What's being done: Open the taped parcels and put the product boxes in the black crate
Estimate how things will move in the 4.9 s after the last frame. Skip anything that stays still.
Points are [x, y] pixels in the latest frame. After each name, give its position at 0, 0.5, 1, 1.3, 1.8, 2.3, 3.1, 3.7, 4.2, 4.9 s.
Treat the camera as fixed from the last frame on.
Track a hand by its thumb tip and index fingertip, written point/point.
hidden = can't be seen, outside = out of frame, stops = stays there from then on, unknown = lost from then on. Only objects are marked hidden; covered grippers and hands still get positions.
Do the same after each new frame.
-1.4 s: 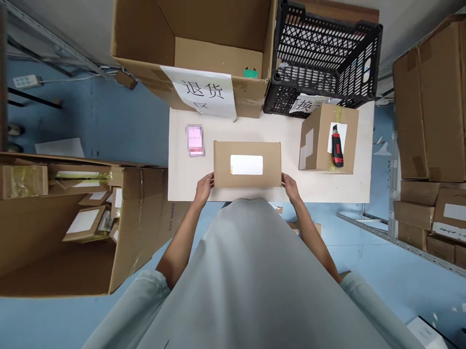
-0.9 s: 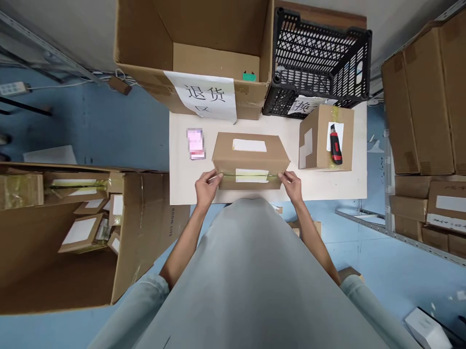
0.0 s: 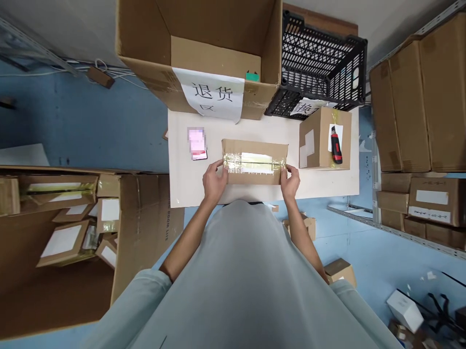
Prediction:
long taped cardboard parcel: [254, 162] [269, 161] [254, 167] [234, 165] [229, 164] [253, 167] [249, 167] [256, 166] stops
red and black utility knife: [336, 145] [336, 145] [336, 145] [336, 145] [336, 145] [336, 145] [336, 145] [336, 145] [320, 139] [278, 164]
left hand: [226, 167]/[223, 160] [277, 183]/[277, 165] [226, 172]/[226, 171] [202, 174]/[202, 173] [193, 175]/[193, 172] [224, 173]/[223, 170] [236, 162]/[225, 154] [303, 160]/[305, 155] [278, 160]/[275, 154] [229, 171]/[225, 162]
right hand: [283, 168]/[284, 165] [303, 167]/[301, 166] [286, 169]/[285, 166] [263, 170]/[263, 168] [242, 171]/[241, 172] [282, 172]/[284, 175] [301, 163]/[297, 162] [327, 152]/[331, 144] [309, 147]/[312, 139] [278, 168]/[275, 165]

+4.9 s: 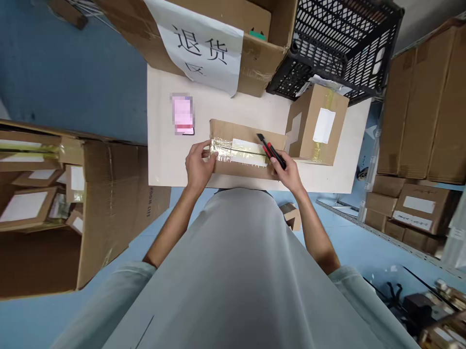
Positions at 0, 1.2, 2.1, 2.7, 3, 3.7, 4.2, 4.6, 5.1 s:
long taped cardboard parcel: [246, 151] [245, 152] [244, 153] [240, 153] [242, 154] [246, 155] [231, 155] stops
red and black utility knife: [272, 152] [226, 149] [281, 154] [298, 160] [300, 161] [300, 164] [272, 167] [281, 164] [275, 158]
left hand: [215, 153]/[212, 141] [214, 157]/[217, 145] [211, 154]/[213, 143] [215, 153]/[214, 145] [221, 152]/[214, 136] [235, 158]/[242, 142] [203, 152]/[205, 135] [201, 150]/[205, 135] [219, 161]/[221, 135]
right hand: [272, 157]/[269, 153] [236, 152]/[236, 149] [292, 158]/[284, 161] [306, 166]/[295, 163] [308, 167]/[297, 164] [302, 167]/[297, 165] [269, 170]/[265, 165] [275, 160]/[271, 161] [270, 156]/[266, 147]

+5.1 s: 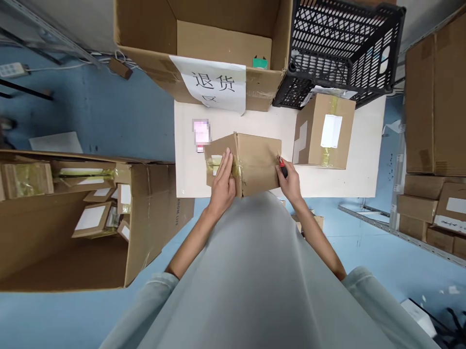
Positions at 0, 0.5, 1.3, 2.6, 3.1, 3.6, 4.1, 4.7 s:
long taped cardboard parcel: [244, 165] [252, 164] [252, 164] [253, 166] [253, 164] [250, 161] stops
red and black utility knife: [282, 167] [284, 163] [238, 182] [238, 185] [266, 183] [289, 169] [285, 163] [285, 168]
left hand: [231, 174]/[232, 152] [217, 165]/[216, 152] [229, 155]/[230, 145] [230, 155]/[227, 147] [233, 150]/[226, 138] [276, 168]/[279, 159] stops
right hand: [277, 165]/[275, 156] [281, 167]/[281, 152] [238, 188]/[236, 171] [243, 194]/[239, 177] [272, 189]/[262, 172] [292, 176]/[287, 160] [289, 175]/[285, 152] [287, 186]/[282, 161]

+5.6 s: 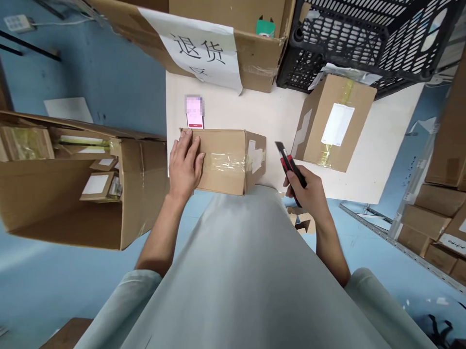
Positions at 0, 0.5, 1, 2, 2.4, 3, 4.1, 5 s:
long taped cardboard parcel: [224, 161] [218, 160] [204, 161] [234, 147] [231, 146] [233, 146] [239, 147] [239, 147]
red and black utility knife: [291, 166] [269, 159] [257, 158] [227, 154] [217, 153] [216, 153] [280, 159] [289, 168]
left hand: [205, 155]/[202, 135] [189, 159]/[189, 139] [215, 183]/[203, 153] [206, 152]/[209, 141] [208, 151]/[210, 140] [207, 152]/[209, 141] [239, 155]/[227, 133] [235, 148]/[217, 124]
right hand: [285, 169]/[281, 175] [266, 157]/[265, 162] unknown

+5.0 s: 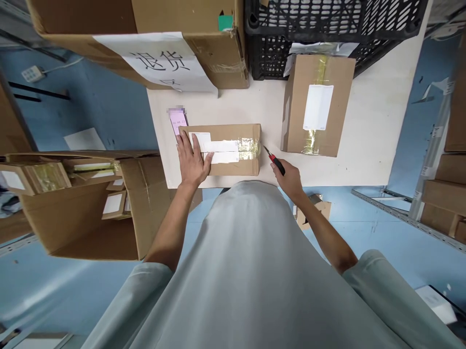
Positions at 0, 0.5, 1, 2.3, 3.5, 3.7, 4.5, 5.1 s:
long taped cardboard parcel: [221, 149] [210, 148] [202, 156] [214, 159] [215, 160] [216, 160] [217, 160] [212, 157]
red and black utility knife: [275, 162] [258, 150] [252, 152] [189, 177] [190, 178] [190, 181] [186, 184] [264, 177]
left hand: [215, 151]/[195, 130] [188, 153]/[177, 130] [185, 170]/[182, 141] [187, 145]/[190, 133] [187, 143]/[191, 134] [188, 143]/[192, 134] [186, 142]/[189, 134] [236, 163]/[245, 155]
right hand: [273, 163]/[271, 163] [254, 148]/[255, 155] [246, 157]/[251, 154] [182, 184]/[194, 165] [188, 188]/[196, 168] [190, 193]/[197, 173] [189, 199]/[191, 176] [261, 185]/[267, 166]

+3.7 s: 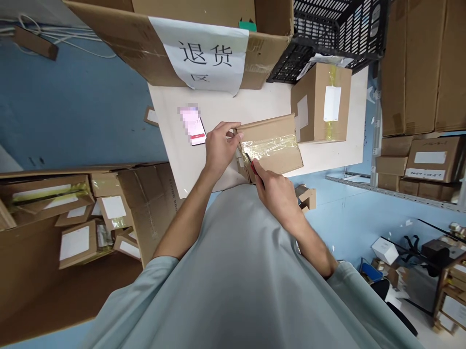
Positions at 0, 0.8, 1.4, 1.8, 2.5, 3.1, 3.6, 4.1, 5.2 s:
red and black utility knife: [253, 168] [247, 173] [312, 156] [301, 152] [300, 152] [298, 151] [299, 152] [297, 146] [298, 157]
left hand: [240, 134]/[242, 125] [240, 133]/[240, 126] [291, 146]/[295, 140] [289, 147]/[289, 142] [291, 150]/[291, 143] [287, 153]/[292, 146] [288, 152]/[292, 145] [288, 151]/[292, 143] [285, 152]/[288, 145]
right hand: [260, 178]/[254, 161] [256, 185]/[246, 166] [313, 162]/[310, 148] [306, 156]/[297, 146] [307, 163]/[300, 147] [299, 168]/[300, 147] [302, 164]/[302, 148] [302, 163]/[299, 142] [305, 174]/[297, 155]

